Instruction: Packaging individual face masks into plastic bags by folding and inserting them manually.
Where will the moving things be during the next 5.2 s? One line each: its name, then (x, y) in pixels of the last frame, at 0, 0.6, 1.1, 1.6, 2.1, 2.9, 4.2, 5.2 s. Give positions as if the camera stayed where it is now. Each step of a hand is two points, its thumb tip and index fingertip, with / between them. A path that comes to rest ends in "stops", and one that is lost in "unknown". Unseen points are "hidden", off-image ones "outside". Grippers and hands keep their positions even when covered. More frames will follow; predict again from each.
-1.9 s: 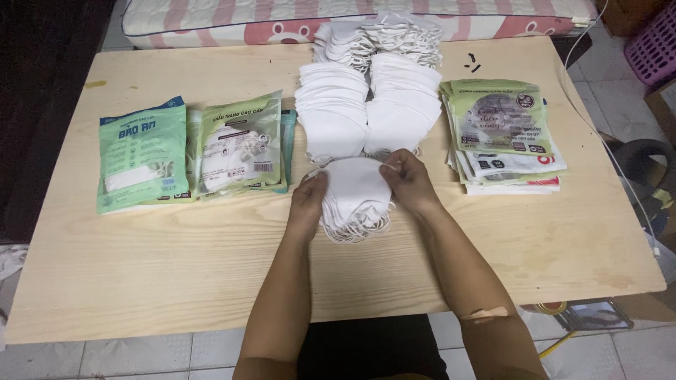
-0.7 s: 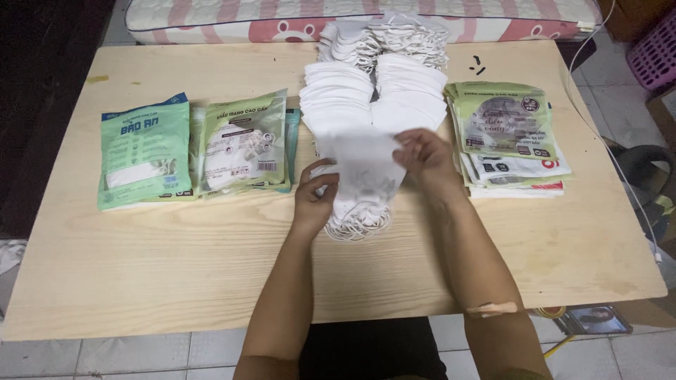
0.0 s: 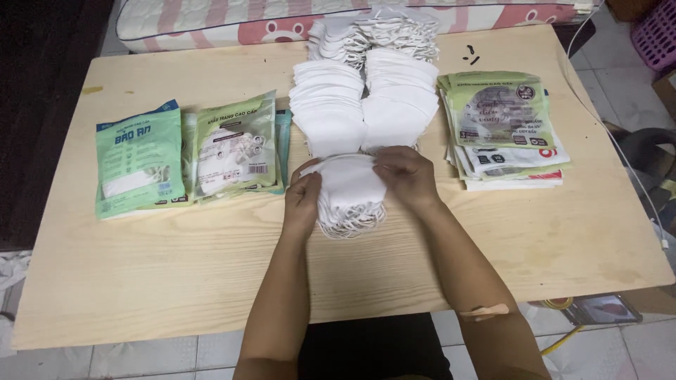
stack of white face masks: (350, 192) (354, 191) (352, 190) (346, 188) (340, 180) (231, 151) (324, 163) (310, 166)
white face mask: hidden hidden hidden (392, 126) (400, 123) (237, 132) (324, 161) (310, 164)
white face mask: hidden hidden hidden hidden hidden hidden (341, 121) (356, 140)
left hand: (318, 174)/(328, 175) (326, 185)/(329, 177) (325, 183)/(321, 180) (319, 183)/(324, 184) (315, 175)/(315, 168) (208, 152)/(210, 163) (289, 164)/(294, 158) (285, 155)/(289, 146)
right hand: (374, 168)/(373, 160) (381, 163)/(382, 155) (376, 165)/(378, 160) (369, 168)/(370, 162) (357, 136)/(366, 117) (272, 112)/(265, 107) (352, 146)/(353, 138) (371, 146)/(382, 120)

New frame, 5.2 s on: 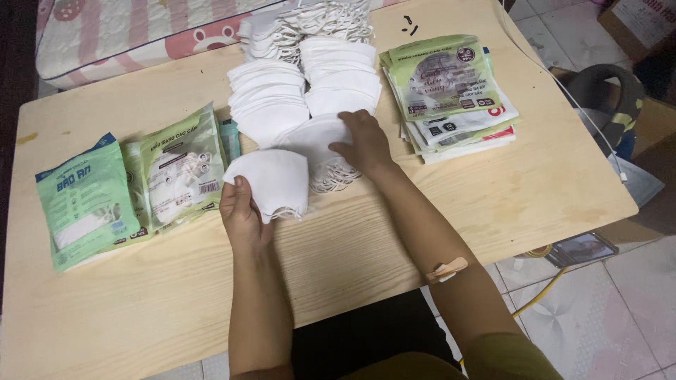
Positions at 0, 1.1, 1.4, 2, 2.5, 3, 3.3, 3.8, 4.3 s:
stack of white face masks: (270, 182) (283, 189) (296, 184) (299, 188) (298, 190) (293, 188) (291, 187) (297, 191) (297, 186)
white face mask: (317, 140) (318, 163) (297, 180) (300, 185) (299, 188) (294, 186) hidden hidden hidden
white face mask: hidden hidden (317, 135) (317, 135) (315, 141) (349, 120) (343, 149) (304, 168) (297, 173)
left hand: (240, 176)/(243, 165) (260, 178)/(265, 168) (261, 178)/(267, 167) (274, 182)/(274, 167) (264, 183)/(266, 170) (261, 180)/(261, 168) (264, 179)/(266, 168) stops
right hand: (335, 144)/(340, 114) (334, 149)/(342, 135) (318, 166)/(325, 156) (332, 148)/(345, 111) (336, 141)/(340, 116) (382, 113)/(392, 109) (363, 129)/(365, 115) (328, 154)/(335, 147) (325, 158)/(332, 149)

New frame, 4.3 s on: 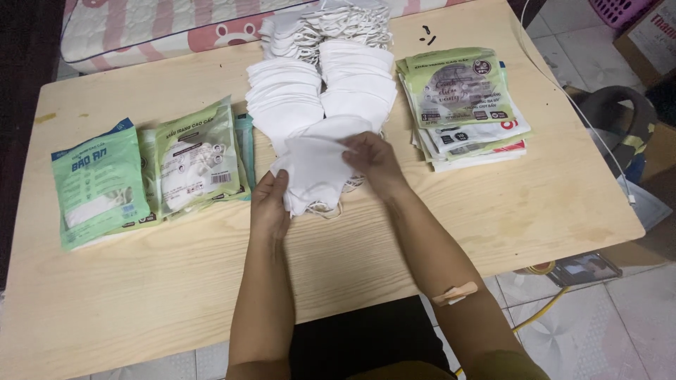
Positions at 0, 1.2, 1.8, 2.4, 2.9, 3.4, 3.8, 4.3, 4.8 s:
stack of white face masks: (313, 182) (324, 195) (316, 184) (315, 182) (320, 189) (315, 186) (316, 185) (317, 183) (327, 192)
white face mask: (315, 169) (324, 193) (316, 182) hidden hidden hidden hidden hidden hidden
white face mask: (338, 126) (333, 141) (362, 117) (315, 178) (320, 187) (315, 184) hidden hidden hidden
white face mask: hidden hidden hidden (331, 133) (331, 138) (364, 112) (319, 174) (317, 179) (328, 190)
left hand: (283, 171)/(288, 160) (296, 180)/(300, 169) (287, 174)/(293, 163) (289, 172)/(291, 161) (293, 176)/(294, 165) (288, 173)/(292, 163) (286, 172)/(289, 162) (292, 175)/(292, 164) (303, 180)/(303, 165)
right hand: (342, 156)/(350, 148) (351, 150)/(371, 110) (392, 119)/(398, 116) (337, 167)/(340, 160) (348, 148)/(364, 114) (400, 112)/(406, 113) (343, 158)/(346, 152) (337, 162)/(341, 157) (341, 146)/(344, 103)

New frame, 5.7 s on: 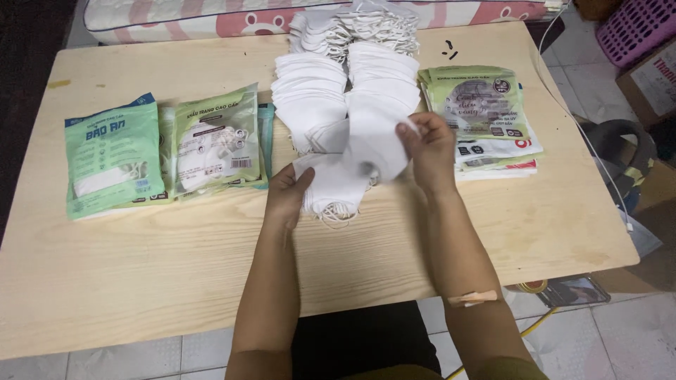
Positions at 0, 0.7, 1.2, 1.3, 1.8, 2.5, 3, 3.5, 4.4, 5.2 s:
stack of white face masks: (333, 187) (337, 184) (344, 189) (345, 190) (345, 191) (332, 188) (339, 184) (346, 192) (336, 193) (351, 199)
white face mask: (378, 139) (338, 179) (344, 187) (345, 187) (345, 188) hidden hidden hidden hidden hidden
white face mask: hidden (347, 137) (347, 137) (344, 139) (346, 140) (372, 133) (340, 178) (346, 190) hidden hidden
white face mask: hidden hidden hidden hidden hidden hidden (349, 134) (346, 139) (359, 165) hidden
left hand: (313, 170)/(313, 160) (318, 170)/(317, 159) (324, 176)/(323, 160) (324, 177)/(323, 161) (323, 176)/(323, 162) (314, 168)/(314, 159) (317, 168)/(318, 159) (325, 180)/(323, 163) (318, 168)/(318, 158) (336, 181)/(308, 154)
right hand: (400, 125)/(408, 120) (350, 166)/(354, 158) (359, 147)/(363, 111) (363, 146)/(365, 116) (367, 146)/(369, 120) (394, 129)/(403, 119) (361, 169)/(365, 162) (362, 140)/(365, 122) (377, 152)/(383, 142) (377, 206)/(362, 183)

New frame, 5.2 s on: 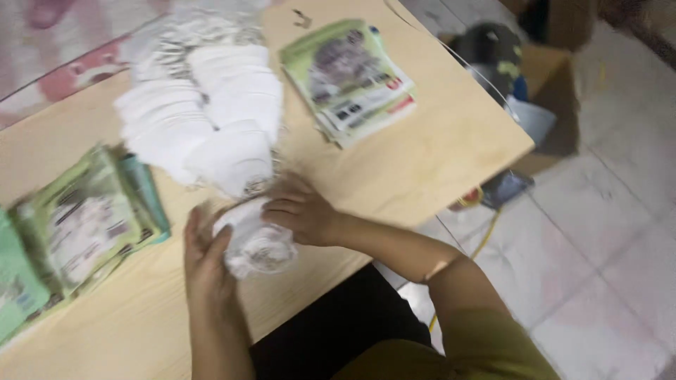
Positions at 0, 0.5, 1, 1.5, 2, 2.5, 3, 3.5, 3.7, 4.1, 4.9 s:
stack of white face masks: (257, 236) (261, 241) (262, 244) (257, 247) (238, 225) (260, 242) (255, 235) (257, 234) (256, 241) (263, 240) (243, 235)
white face mask: hidden hidden hidden hidden hidden hidden (247, 186) (256, 187) (253, 184) (254, 217) hidden
left hand: (232, 227)/(197, 210) (197, 257)/(215, 212) (205, 264)/(218, 221) (196, 251)/(232, 226) (224, 224)/(222, 217) (241, 238)/(234, 222) (238, 238)/(233, 223) (235, 234)/(233, 222) (234, 239)/(237, 228) (248, 240)/(249, 223) (207, 227)/(207, 202)
right hand: (282, 233)/(261, 215) (275, 239)/(268, 222) (284, 261)/(266, 217) (276, 247)/(263, 217) (265, 166)/(257, 155) (253, 229)/(237, 182) (265, 249)/(244, 207) (279, 175)/(272, 178) (284, 172)/(277, 172) (259, 229)/(245, 212) (243, 233)/(246, 218)

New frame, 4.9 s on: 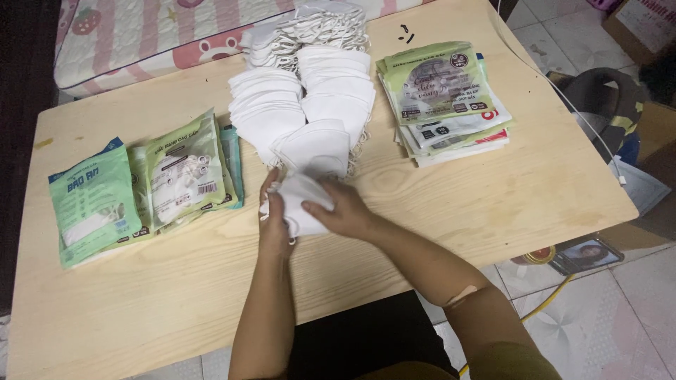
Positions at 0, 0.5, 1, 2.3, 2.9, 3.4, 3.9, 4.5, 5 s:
left hand: (273, 189)/(276, 167) (269, 176)/(299, 169) (274, 182)/(301, 174) (272, 177)/(306, 171) (273, 173)/(307, 173) (272, 175)/(306, 167) (276, 173)/(309, 168) (276, 179)/(303, 180) (278, 177)/(300, 181)
right hand: (303, 202)/(307, 189) (320, 187)/(308, 172) (312, 207)/(307, 187) (310, 205)/(305, 182) (308, 208)/(301, 190) (314, 195)/(298, 179) stops

